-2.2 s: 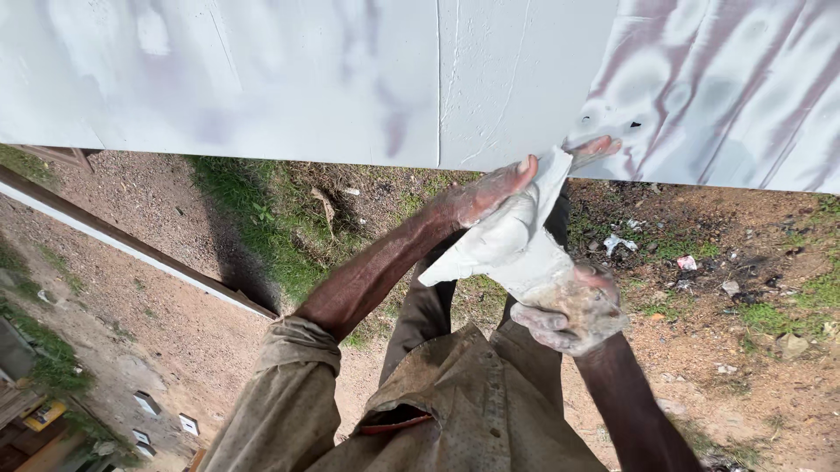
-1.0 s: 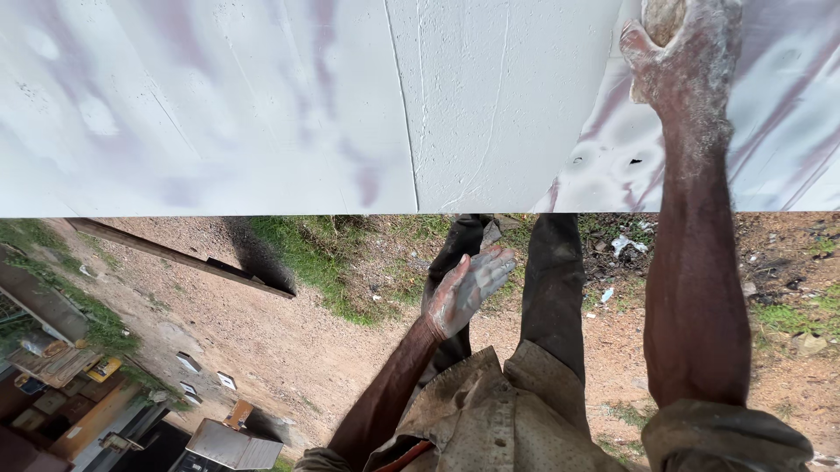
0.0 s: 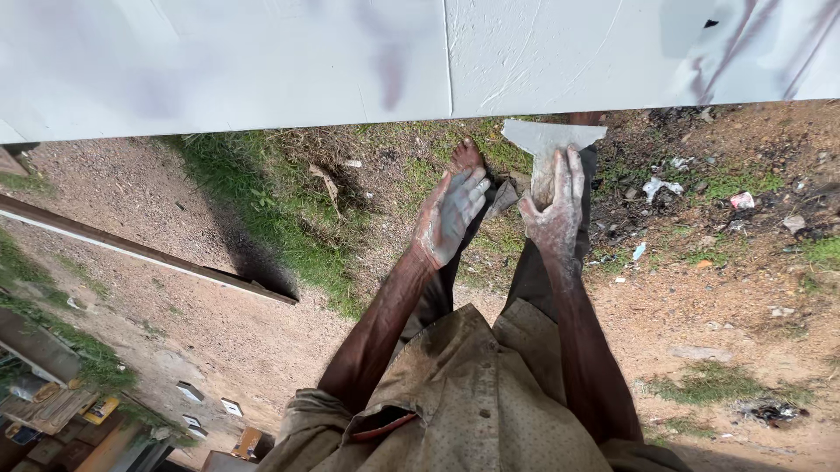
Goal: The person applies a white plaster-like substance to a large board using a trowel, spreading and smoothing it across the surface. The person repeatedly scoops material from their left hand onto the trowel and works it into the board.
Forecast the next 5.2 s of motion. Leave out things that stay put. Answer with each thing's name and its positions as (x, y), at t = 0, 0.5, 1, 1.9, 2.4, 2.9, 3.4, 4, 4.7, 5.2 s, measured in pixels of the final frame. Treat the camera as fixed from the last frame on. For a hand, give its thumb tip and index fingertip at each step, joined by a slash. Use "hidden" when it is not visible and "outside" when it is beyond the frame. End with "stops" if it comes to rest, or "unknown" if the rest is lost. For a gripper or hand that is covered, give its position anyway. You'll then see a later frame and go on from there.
wide plaster-covered trowel: (551, 160) (525, 241) outside (515, 11) (500, 67) (575, 259) (530, 273) (750, 306) outside outside
left hand: (447, 173)/(471, 171) (453, 147)/(516, 117) (398, 164)/(448, 147) (390, 213)/(434, 202) (379, 231)/(421, 218) (413, 166)/(471, 146) (390, 165)/(513, 87) outside (713, 28)/(753, 60) (556, 189)/(582, 189)
right hand: (522, 194)/(562, 149) (512, 290)/(527, 228) outside outside (489, 122)/(509, 63) (588, 299)/(548, 247) (512, 333)/(553, 269) (828, 337)/(738, 268) outside/(804, 152) outside

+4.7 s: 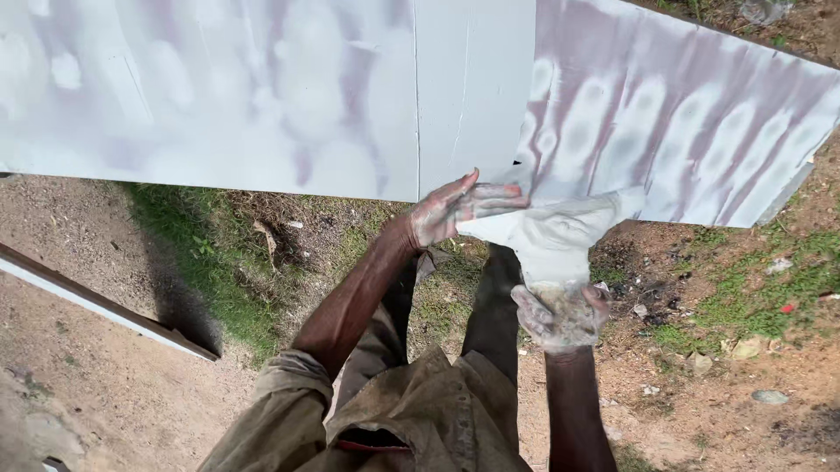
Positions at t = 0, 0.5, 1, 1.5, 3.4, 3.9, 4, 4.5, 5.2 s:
wide plaster-covered trowel: (555, 260) (579, 43) (571, 51) (555, 123) hidden (578, 22) (631, 35) (507, 220) (459, 21)
left hand: (467, 167)/(510, 187) (419, 253)/(445, 257) (430, 249)/(456, 253) (422, 251)/(448, 256) (347, 237)/(384, 231) (367, 204)/(407, 199) (377, 185)/(416, 179) (378, 154)/(421, 143) (338, 244)/(376, 239)
right hand: (552, 244)/(538, 243) (563, 73)/(584, 32) (559, 69)/(579, 48) (532, 162)/(561, 119) unknown

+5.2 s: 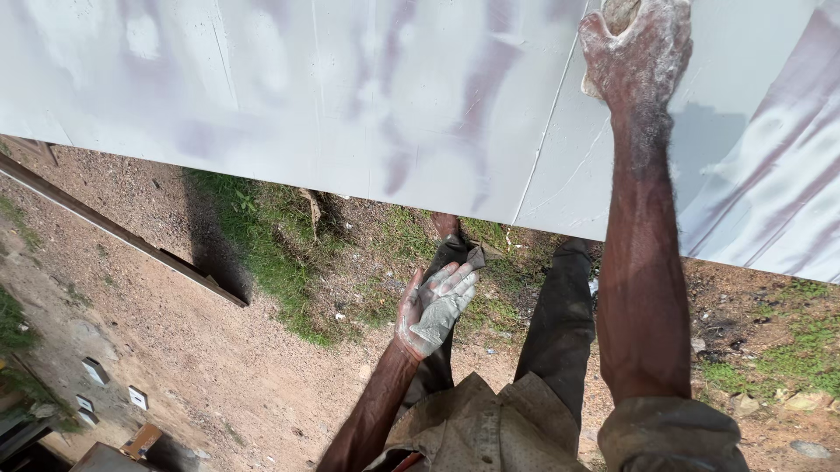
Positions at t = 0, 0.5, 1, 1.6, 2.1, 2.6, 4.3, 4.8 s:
wide plaster-covered trowel: (622, 13) (610, 15) (561, 140) (609, 341) (646, 317) (720, 368) (768, 132) (664, 239)
left hand: (417, 268)/(457, 262) (414, 270)/(454, 264) (405, 280)/(444, 276) (508, 250)/(548, 246) (605, 227)/(657, 200) (730, 246)/(754, 235) (593, 298)/(607, 301) (541, 303)/(554, 302)
right hand: (599, 29)/outside (588, 21)/(623, 8) (541, 179)/(569, 136) (615, 371)/(588, 317) (625, 369)/(657, 312) (782, 389)/(709, 355) (738, 150)/(774, 120) (628, 260)/(672, 237)

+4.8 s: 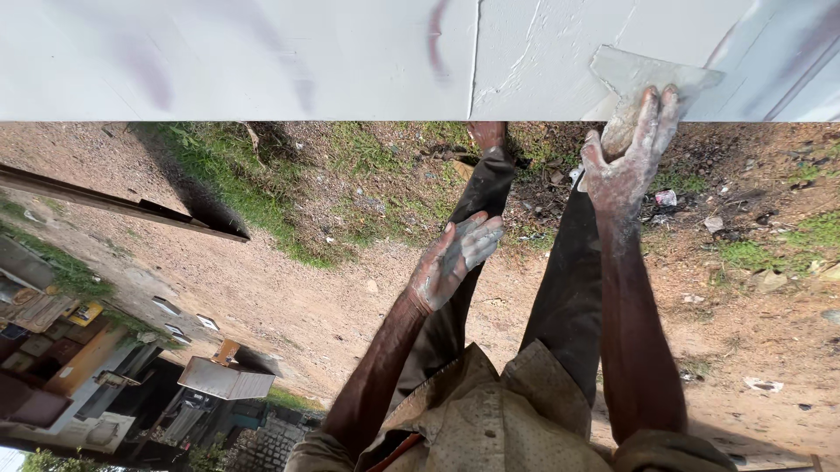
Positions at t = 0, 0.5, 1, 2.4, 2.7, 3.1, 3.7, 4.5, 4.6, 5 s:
wide plaster-covered trowel: (639, 96) (541, 197) (544, 225) outside (534, 81) (560, 206) (634, 251) outside outside outside
left hand: (449, 221)/(484, 212) (474, 150)/(502, 151) (414, 108)/(502, 66) (407, 209)/(455, 196) (397, 222)/(445, 207) (426, 173)/(462, 144) (529, 137)/(636, 68) (577, 139)/(606, 132) (558, 168)/(586, 160) (556, 206)/(573, 191)
right hand: (590, 137)/(650, 90) (512, 235)/(546, 188) (537, 260)/(556, 199) outside (515, 139)/(542, 78) (573, 277)/(575, 204) (611, 311)/(660, 245) outside outside outside

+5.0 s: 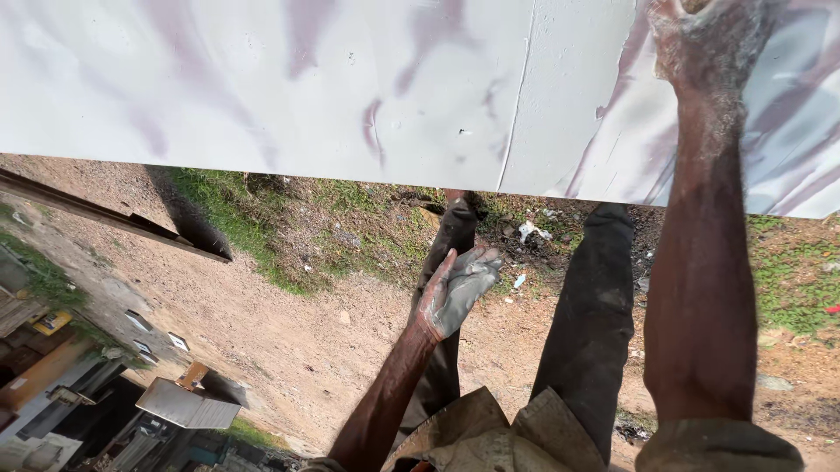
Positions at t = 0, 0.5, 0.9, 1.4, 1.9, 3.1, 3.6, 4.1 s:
wide plaster-covered trowel: (696, 4) (654, 70) (628, 112) (546, 204) (582, 262) (740, 25) (699, 90) (568, 214)
left hand: (463, 261)/(484, 249) (457, 246)/(491, 244) (445, 241)/(478, 239) (426, 232)/(459, 224) (510, 218)/(543, 202) (523, 237)/(539, 229) (520, 237)/(542, 231) (466, 243)/(488, 229)
right hand: (661, 45)/outside (648, 53)/outside (587, 158)/(640, 111) (509, 216)/(554, 203) (563, 291)/(582, 253) (717, 35)/outside (652, 137)/(712, 90) (533, 227)/(577, 215)

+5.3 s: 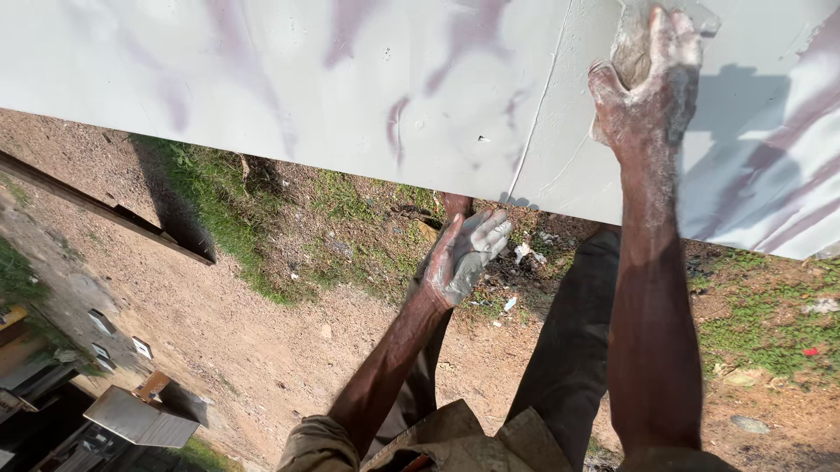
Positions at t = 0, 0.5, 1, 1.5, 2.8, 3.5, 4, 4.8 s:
wide plaster-covered trowel: (643, 33) (625, 1) (567, 151) (531, 244) (569, 278) (454, 195) (444, 224) (511, 324)
left hand: (460, 213)/(490, 209) (447, 242)/(477, 239) (442, 240)/(474, 239) (432, 264)/(462, 259) (400, 217)/(458, 193) (331, 258)/(379, 244) (321, 265)/(367, 254) (465, 226)/(510, 226)
right hand: (604, 80)/(660, 30) (598, 0)/outside unknown

